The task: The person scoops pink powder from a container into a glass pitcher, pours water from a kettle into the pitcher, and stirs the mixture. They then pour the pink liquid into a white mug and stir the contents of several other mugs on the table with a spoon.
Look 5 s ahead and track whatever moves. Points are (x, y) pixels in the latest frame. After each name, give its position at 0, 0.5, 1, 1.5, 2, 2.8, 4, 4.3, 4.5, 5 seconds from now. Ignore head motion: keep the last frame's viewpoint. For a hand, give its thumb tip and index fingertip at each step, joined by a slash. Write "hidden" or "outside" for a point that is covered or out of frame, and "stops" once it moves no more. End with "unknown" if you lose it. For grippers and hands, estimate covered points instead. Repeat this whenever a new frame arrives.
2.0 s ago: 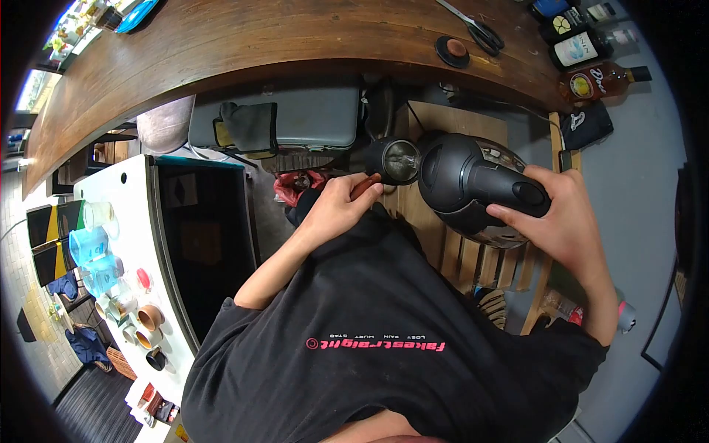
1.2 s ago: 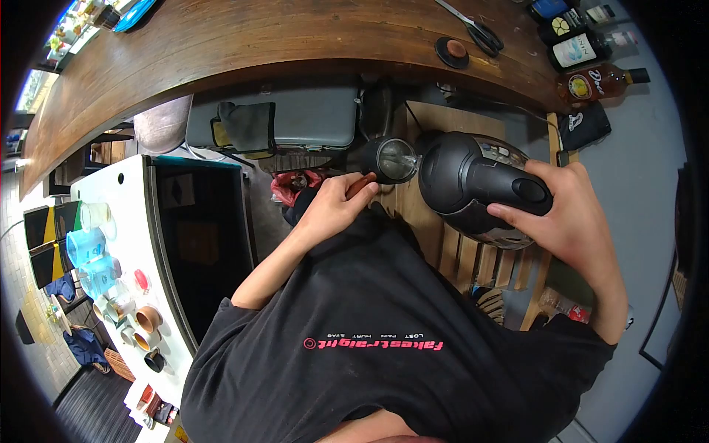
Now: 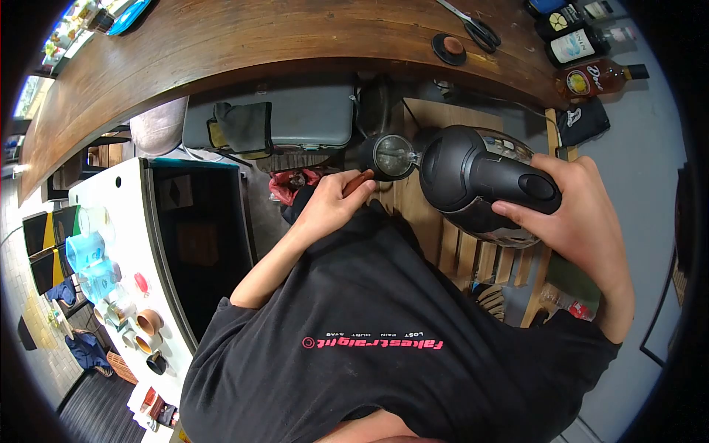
black and steel electric kettle: (482, 183) (479, 183) (476, 183) (470, 184) (471, 186) (470, 192) (488, 150) (474, 158) (466, 155) (456, 144)
black gooseneck kettle with wooden handle: (389, 156) (385, 157) (384, 156) (381, 157) (380, 158) (380, 163) (335, 154) (335, 147) (342, 146) (358, 141)
left hand: (371, 181)/(364, 176) (369, 183)/(363, 180) (367, 182)/(363, 176) (364, 182)/(359, 190) (364, 183)/(359, 191) (362, 190)/(353, 204) (317, 187)/(324, 193) (315, 181)/(322, 182) (323, 178)/(329, 181) (340, 175)/(341, 179)
right hand: (504, 205)/(533, 186) (501, 207)/(531, 186) (500, 206)/(529, 186) (494, 206)/(525, 183) (495, 210)/(525, 188) (493, 218)/(523, 191) (537, 158)/(537, 163) (512, 160)/(512, 170) (499, 157)/(496, 171) (482, 153)/(479, 159)

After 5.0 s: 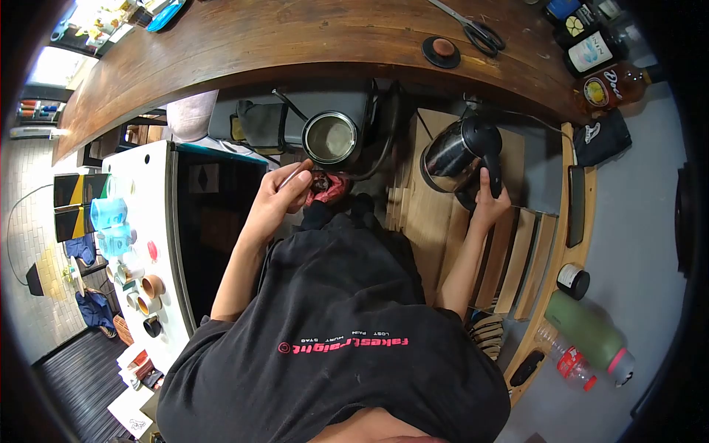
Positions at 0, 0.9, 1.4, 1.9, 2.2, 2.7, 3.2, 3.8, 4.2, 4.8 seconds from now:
black gooseneck kettle with wooden handle: (331, 140) (344, 132) (340, 129) (343, 132) (330, 136) (323, 132) (308, 139) (281, 151) (223, 175) (148, 207)
round black lid with wooden knob: (441, 51) (441, 51) (441, 51) (441, 51) (440, 51) (376, 75) (307, 133) (268, 147) (220, 170) (143, 205)
left hand: (307, 168)/(315, 175) (321, 157)/(326, 168) (317, 153)/(323, 163) (318, 156)/(324, 164) (308, 162)/(314, 171) (300, 160)/(310, 165) (292, 168)/(300, 181) (263, 180)/(279, 178) (212, 204)/(227, 207) (147, 227)/(156, 233)
right hand: (484, 166)/(483, 173) (470, 181)/(475, 184) (476, 192)/(479, 194) (490, 103)/(498, 97) (439, 51)/(444, 41) (381, 80)/(386, 63) (307, 145)/(305, 128) (268, 157)/(263, 141) (218, 160)/(210, 145) (175, 200)/(176, 195)

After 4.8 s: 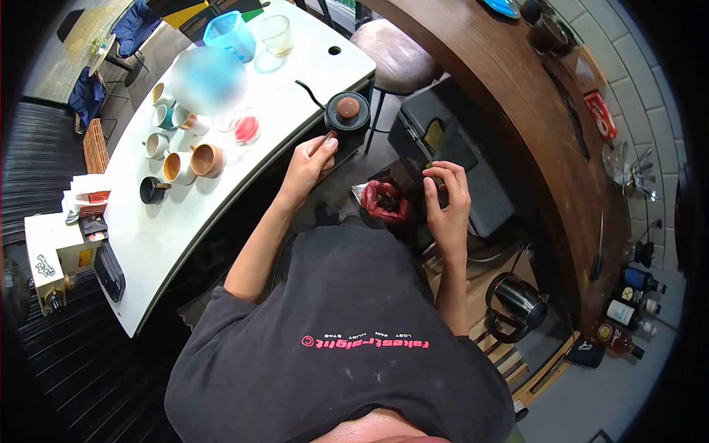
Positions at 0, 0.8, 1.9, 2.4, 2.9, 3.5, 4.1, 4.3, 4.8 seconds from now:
black gooseneck kettle with wooden handle: (347, 115) (310, 81) stops
round black lid with wooden knob: (348, 110) (308, 74) stops
left hand: (335, 138)/(333, 152) (302, 93)/(304, 106) (296, 87)/(309, 102) (276, 133)/(279, 141) (262, 164)/(240, 157) (262, 155)/(224, 134) (252, 146)/(225, 127) (252, 142)/(224, 125) (259, 124)/(222, 109)
right hand: (428, 176)/(429, 171) (352, 122)/(353, 119) (366, 123)/(365, 120) (369, 126)/(366, 124) (342, 160)/(338, 161) (307, 93)/(301, 100) (301, 86)/(293, 100) (305, 83)/(299, 96) (310, 83)/(302, 97)

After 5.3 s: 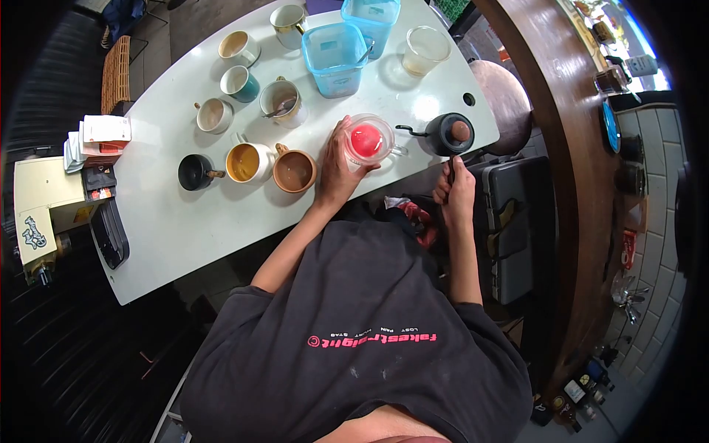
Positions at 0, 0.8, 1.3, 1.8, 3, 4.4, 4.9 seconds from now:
black gooseneck kettle with wooden handle: (449, 135) (451, 136) (448, 128) (441, 117) (450, 114) (478, 125) (463, 115)
round black lid with wooden knob: (458, 132) (457, 133) (454, 126) (446, 113) (453, 112) (481, 124) (465, 113)
right hand: (457, 152)/(446, 169) (459, 159)/(445, 176) (457, 152)/(444, 171) (451, 139)/(438, 159) (459, 136)/(448, 159) (486, 150)/(473, 173) (471, 139)/(459, 161)

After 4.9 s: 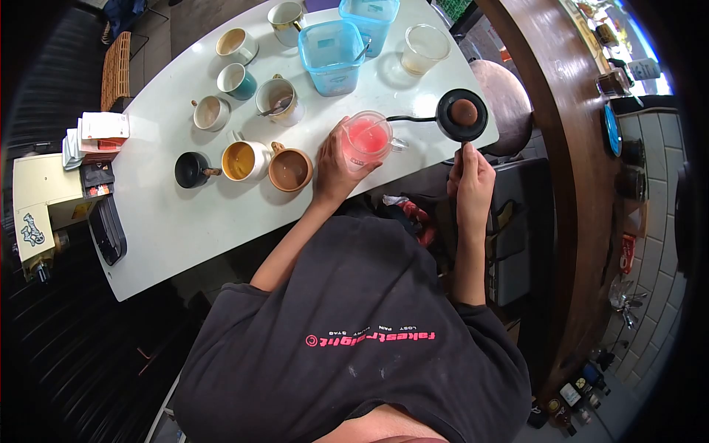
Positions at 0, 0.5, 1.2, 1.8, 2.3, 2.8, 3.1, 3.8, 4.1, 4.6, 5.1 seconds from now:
black gooseneck kettle with wooden handle: (461, 115) (480, 128) (462, 117) (472, 119) (476, 112) (468, 101) (458, 103) (473, 103) (464, 103) (475, 108) (466, 114)
round black lid with wooden knob: (463, 113) (481, 127) (463, 115) (472, 118) (477, 111) (468, 99) (459, 102) (474, 101) (465, 101) (477, 105) (475, 109)
right hand: (469, 140)/(456, 162) (486, 154)/(472, 179) (470, 142)/(459, 166) (481, 146)/(470, 172) (485, 139)/(474, 164) (476, 127)/(467, 154) (471, 129)/(462, 158) (483, 128)/(473, 155) (475, 128)/(466, 156) (485, 131)/(473, 153) (481, 134)/(468, 151)

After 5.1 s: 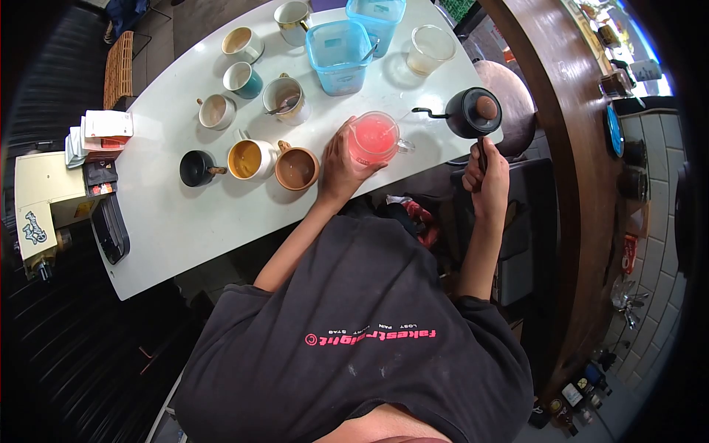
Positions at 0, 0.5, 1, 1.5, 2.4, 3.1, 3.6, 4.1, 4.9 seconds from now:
black gooseneck kettle with wooden handle: (472, 114) (459, 116) (449, 113) (442, 111) stops
round black lid with wooden knob: (482, 110) (468, 111) (458, 107) (450, 107) (450, 107) (450, 107) (450, 107) (450, 107) hidden
right hand: (487, 134)/(474, 151) (469, 132)/(458, 145) (458, 126)/(448, 141) (450, 125)/(440, 141) (553, 310)/(566, 315) (577, 391)/(589, 420) (593, 407)/(610, 412) (597, 406)/(607, 394) (424, 83)/(423, 72)

